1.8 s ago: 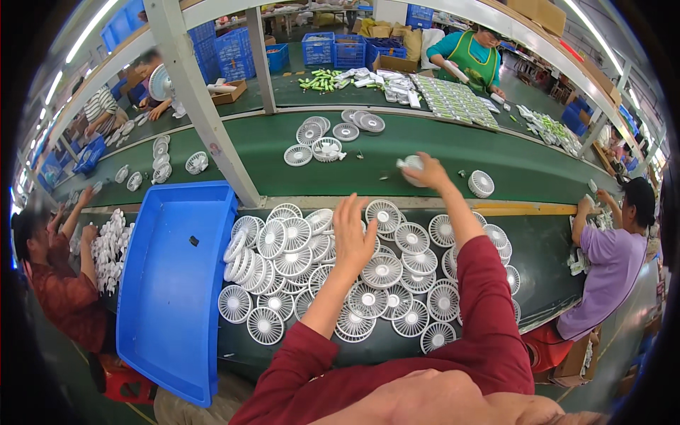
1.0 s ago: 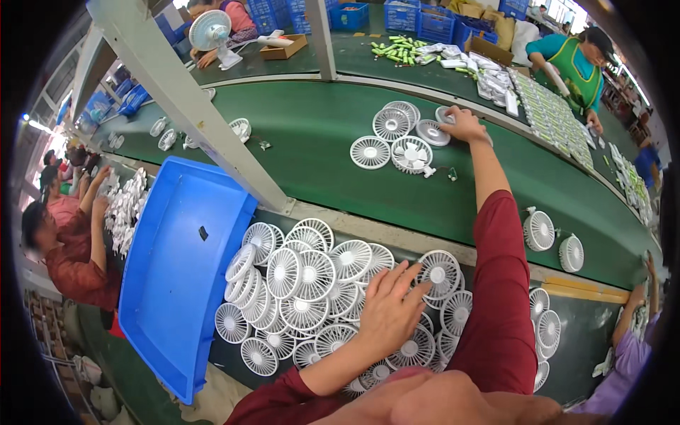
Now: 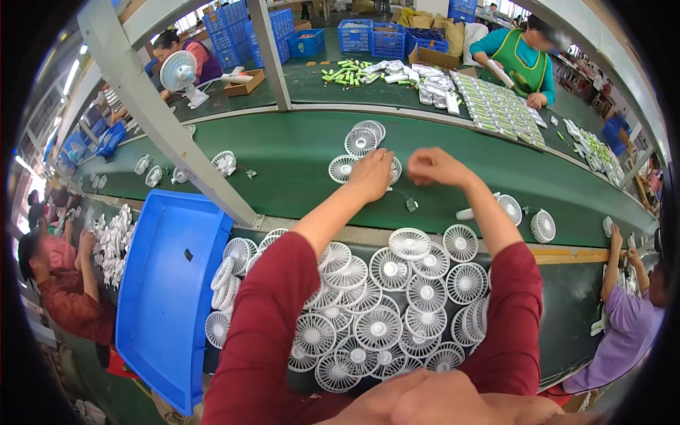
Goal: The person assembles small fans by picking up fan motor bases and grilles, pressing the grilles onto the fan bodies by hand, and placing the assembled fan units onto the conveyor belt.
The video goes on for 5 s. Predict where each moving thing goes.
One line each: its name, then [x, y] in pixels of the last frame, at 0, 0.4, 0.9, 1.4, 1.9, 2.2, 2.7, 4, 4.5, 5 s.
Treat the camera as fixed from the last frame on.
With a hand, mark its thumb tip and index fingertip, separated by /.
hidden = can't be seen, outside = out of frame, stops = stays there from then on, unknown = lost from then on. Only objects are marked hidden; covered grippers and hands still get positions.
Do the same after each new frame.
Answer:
white fan body with blades: [388, 170] [385, 202] [388, 205] [371, 265] [343, 232] [342, 237] [364, 236] [366, 212] [477, 213] [477, 213]
white fan body with blades: [223, 164] [223, 164] [223, 164] [223, 164] [223, 164] [223, 164] [223, 164] [223, 164] [223, 164] [327, 154]
white round fan grille: [344, 169] [344, 169] [378, 214] [361, 277] hidden hidden hidden hidden hidden hidden
bunch of white fan grilles: [363, 138] [370, 140] [412, 190] [416, 289] [415, 284] [415, 284] [415, 284] hidden hidden hidden
white round fan grille: hidden [494, 220] [494, 220] [494, 220] [497, 219] [475, 230] [464, 228] [375, 213] [479, 210] [479, 210]
left hand: [387, 176]/[388, 153] [378, 188]/[373, 186] [384, 193]/[380, 191] [374, 249]/[369, 245] [327, 225]/[342, 222] [323, 236]/[343, 230] [321, 229]/[356, 219] [334, 235]/[343, 218] [379, 226]/[364, 193] [345, 163]/[345, 139]
right hand: [410, 171]/[409, 171] [368, 146]/[383, 122] [409, 192]/[406, 174] [426, 267]/[417, 251] [492, 230]/[496, 208] [483, 240]/[470, 226] [467, 249]/[465, 220] [365, 238]/[366, 207] [423, 269]/[426, 237] [403, 299]/[408, 251]

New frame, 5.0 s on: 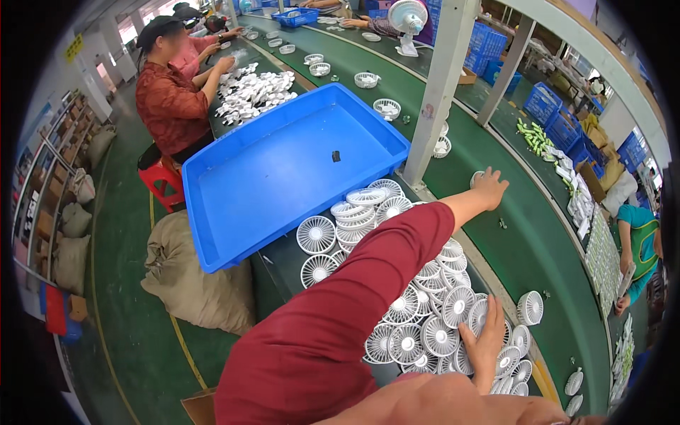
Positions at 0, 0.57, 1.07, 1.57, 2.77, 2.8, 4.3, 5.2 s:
white fan body with blades: [480, 181] [489, 210] [502, 263] [489, 293] [505, 294] [503, 288] [561, 318] [561, 318]
white fan body with blades: hidden [451, 159] [451, 159] [451, 159] [451, 159] [451, 159] [451, 159] [500, 231]
white round fan grille: [480, 317] [479, 314] [528, 308] [506, 295] [499, 285] [497, 280] [563, 317] [563, 317]
left hand: [491, 200]/[503, 183] [496, 199]/[496, 193] [502, 233]/[509, 234] [477, 240]/[494, 253] [469, 241]/[477, 241] [473, 243]/[478, 243] [475, 302]/[482, 288] [480, 290]/[484, 265]
right hand: [459, 328]/[492, 298] [464, 324]/[492, 296] [524, 312]/[534, 299] [487, 287]/[538, 265] [465, 270]/[491, 245] [469, 271]/[492, 247] [530, 293]/[541, 280] [499, 227]/[509, 219]

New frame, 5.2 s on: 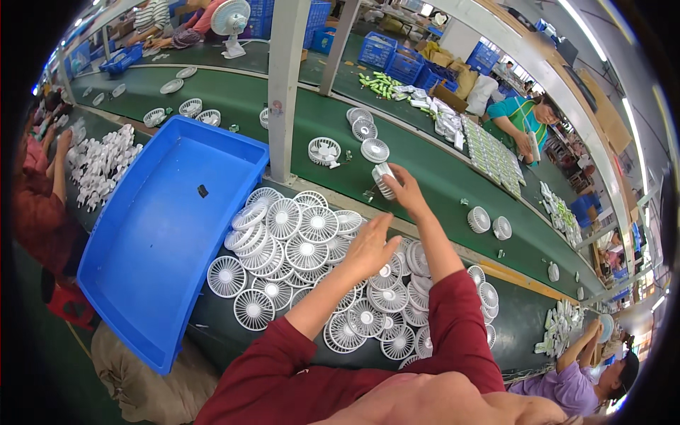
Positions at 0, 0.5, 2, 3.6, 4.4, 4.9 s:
white fan body with blades: [385, 181] [377, 213] [378, 208] [507, 245] stops
white round fan grille: hidden [388, 210] [375, 203] [509, 245] stops
bunch of white fan grilles: [365, 131] [365, 131] [365, 131] [414, 148] [418, 140] [443, 181]
left hand: [396, 238]/[387, 216] [361, 193]/[363, 180] [374, 213]/[376, 194] [393, 254]/[394, 236] stops
right hand: [382, 177]/[387, 166] [382, 223]/[390, 198] [392, 219]/[382, 195] [404, 157]/[422, 143] [407, 150]/[425, 130] [434, 195]/[444, 166]

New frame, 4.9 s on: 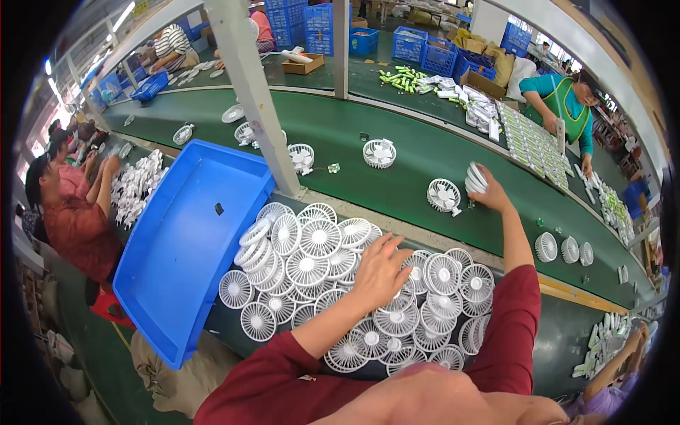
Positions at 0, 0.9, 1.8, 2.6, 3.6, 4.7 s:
white fan body with blades: [443, 194] [443, 194] [466, 220] [414, 263] [396, 275] [579, 282]
bunch of white fan grilles: [476, 180] [514, 280] [514, 283] [504, 286] [495, 319] hidden
white round fan grille: hidden hidden hidden hidden [404, 278] [582, 282]
left hand: [407, 270]/[407, 252] [416, 247]/[416, 223] [458, 203]/[454, 198] [389, 228]/[422, 228] [388, 249]/[404, 246] [451, 221]/[450, 196]
right hand: [468, 196]/[477, 162] [500, 295]/[527, 262] [500, 298]/[525, 265] [493, 297]/[507, 274] [399, 288]/[423, 240] [483, 274]/[504, 249]

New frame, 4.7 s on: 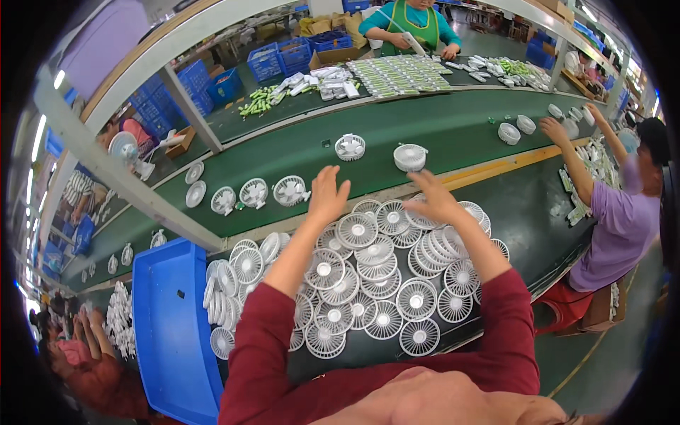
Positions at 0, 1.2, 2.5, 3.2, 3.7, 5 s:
white fan body with blades: [350, 147] [341, 196] [293, 214] [420, 157] [441, 141] [441, 141]
white fan body with blades: [289, 190] [289, 190] [289, 190] [289, 190] [371, 177] [325, 224]
white round fan grille: [425, 214] [408, 196] [300, 212] [421, 155] [444, 139] [444, 139]
white round fan grille: hidden hidden hidden [429, 212] [423, 213] [333, 221]
left hand: [345, 185]/[333, 167] [318, 186]/[332, 178] [306, 218]/[294, 209] [353, 186]/[347, 160] [372, 169]/[376, 154] [301, 210]/[322, 201]
right hand: [404, 206]/[410, 173] [400, 204]/[397, 186] [309, 206]/[298, 199] [407, 169]/[422, 146] [416, 232]/[416, 201] [326, 251]/[329, 200]

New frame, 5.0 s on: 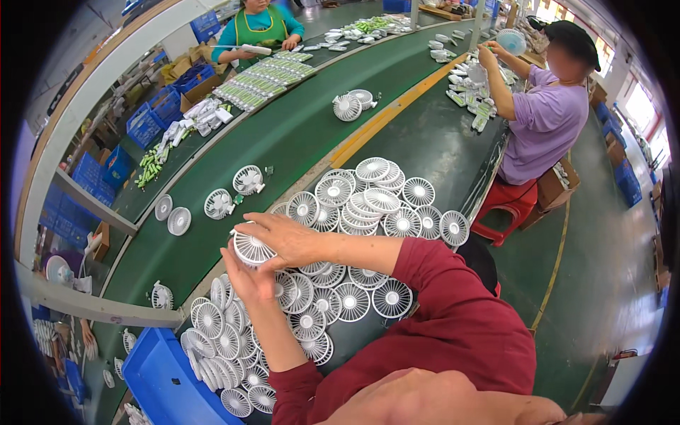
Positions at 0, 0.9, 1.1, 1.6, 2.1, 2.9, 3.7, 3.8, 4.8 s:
white fan body with blades: [252, 250] [220, 252] [219, 237] hidden hidden hidden hidden hidden hidden
white fan body with blades: [248, 180] [248, 180] [248, 180] [248, 180] [215, 170] hidden hidden hidden hidden
white fan body with blades: [219, 203] [219, 203] [219, 203] [219, 203] [219, 203] [251, 259] [249, 259] [252, 256] [253, 253]
white round fan grille: [254, 243] [251, 231] [256, 208] hidden hidden hidden hidden hidden hidden
bunch of white fan grilles: [173, 216] [173, 216] [173, 216] [173, 216] [173, 216] [203, 183] [222, 170] [227, 165] [361, 139]
left hand: [222, 249]/[235, 232] [244, 245]/[236, 237] [249, 220]/[241, 212] [273, 256]/[260, 244] [282, 256]/[266, 242] [241, 261]/[229, 253] [242, 263]/[230, 253] [241, 263]/[230, 253] [232, 262]/[225, 251]
right hand: [262, 273]/[239, 227] [254, 239]/[238, 223] [255, 211]/[249, 202] [291, 147]/[288, 123] [252, 165]/[250, 136] [203, 180]/[202, 169] [218, 165]/[225, 148] [223, 169]/[232, 148] [368, 144]/[357, 112]

